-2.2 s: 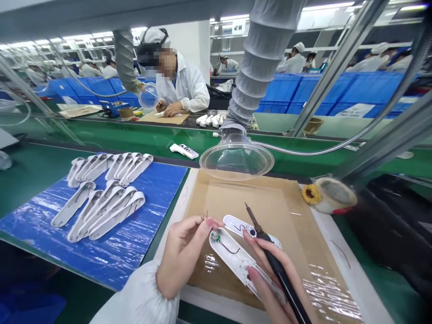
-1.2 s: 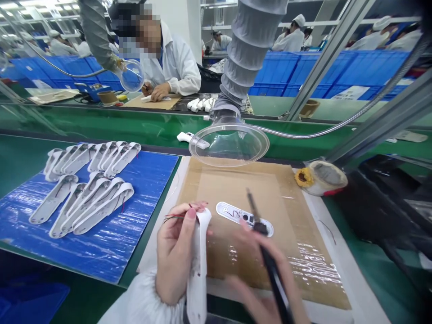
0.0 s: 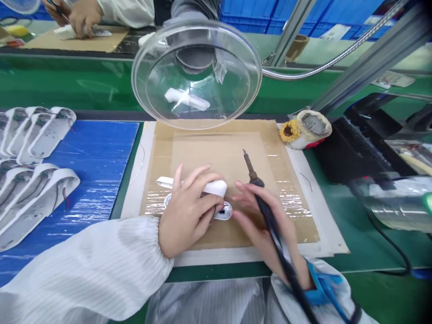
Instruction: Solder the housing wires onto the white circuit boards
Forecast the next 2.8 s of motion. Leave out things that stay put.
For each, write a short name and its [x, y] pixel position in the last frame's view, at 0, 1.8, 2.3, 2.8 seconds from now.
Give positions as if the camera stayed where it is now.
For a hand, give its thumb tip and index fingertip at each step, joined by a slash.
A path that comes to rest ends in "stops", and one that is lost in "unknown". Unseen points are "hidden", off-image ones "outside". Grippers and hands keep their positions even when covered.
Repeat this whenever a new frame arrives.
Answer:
black soldering iron: [269, 219] hidden hidden [315, 225]

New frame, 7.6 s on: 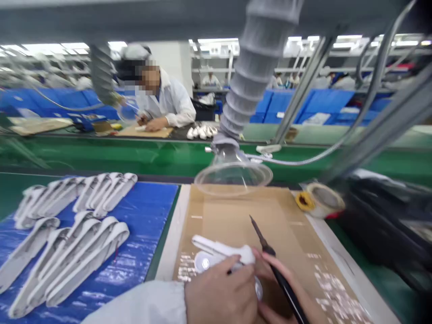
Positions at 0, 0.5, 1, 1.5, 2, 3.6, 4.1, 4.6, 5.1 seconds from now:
black soldering iron: [277, 272] [286, 292] [288, 295] [285, 292] [325, 300] hidden outside [341, 316] [338, 316]
left hand: [256, 300]/[249, 292] [261, 293]/[263, 294] [248, 286]/[250, 287] [248, 284]/[250, 285] [247, 285]/[247, 291] [245, 288]/[244, 296] [250, 283]/[248, 289] [248, 276]/[247, 283] [249, 278]/[248, 282]
right hand: [263, 290]/[259, 253] [257, 300]/[260, 252] [255, 296]/[260, 250] [254, 297]/[260, 251] [287, 281]/[291, 253] unknown

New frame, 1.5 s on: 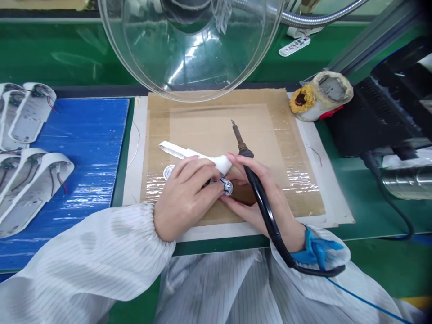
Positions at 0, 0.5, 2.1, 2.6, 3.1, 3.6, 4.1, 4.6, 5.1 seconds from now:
black soldering iron: [257, 187] [301, 189] hidden [319, 203] [309, 197] [307, 198] [320, 203] [325, 201] [314, 201]
left hand: [220, 187]/[222, 188] [219, 188]/[219, 192] [217, 190]/[216, 196] [222, 186]/[220, 191] [221, 181]/[220, 187] [222, 183]/[220, 186] [221, 183]/[220, 186] [223, 186]/[224, 190] [220, 187]/[220, 192]
right hand: [226, 195]/[235, 158] [261, 180]/[274, 153] unknown

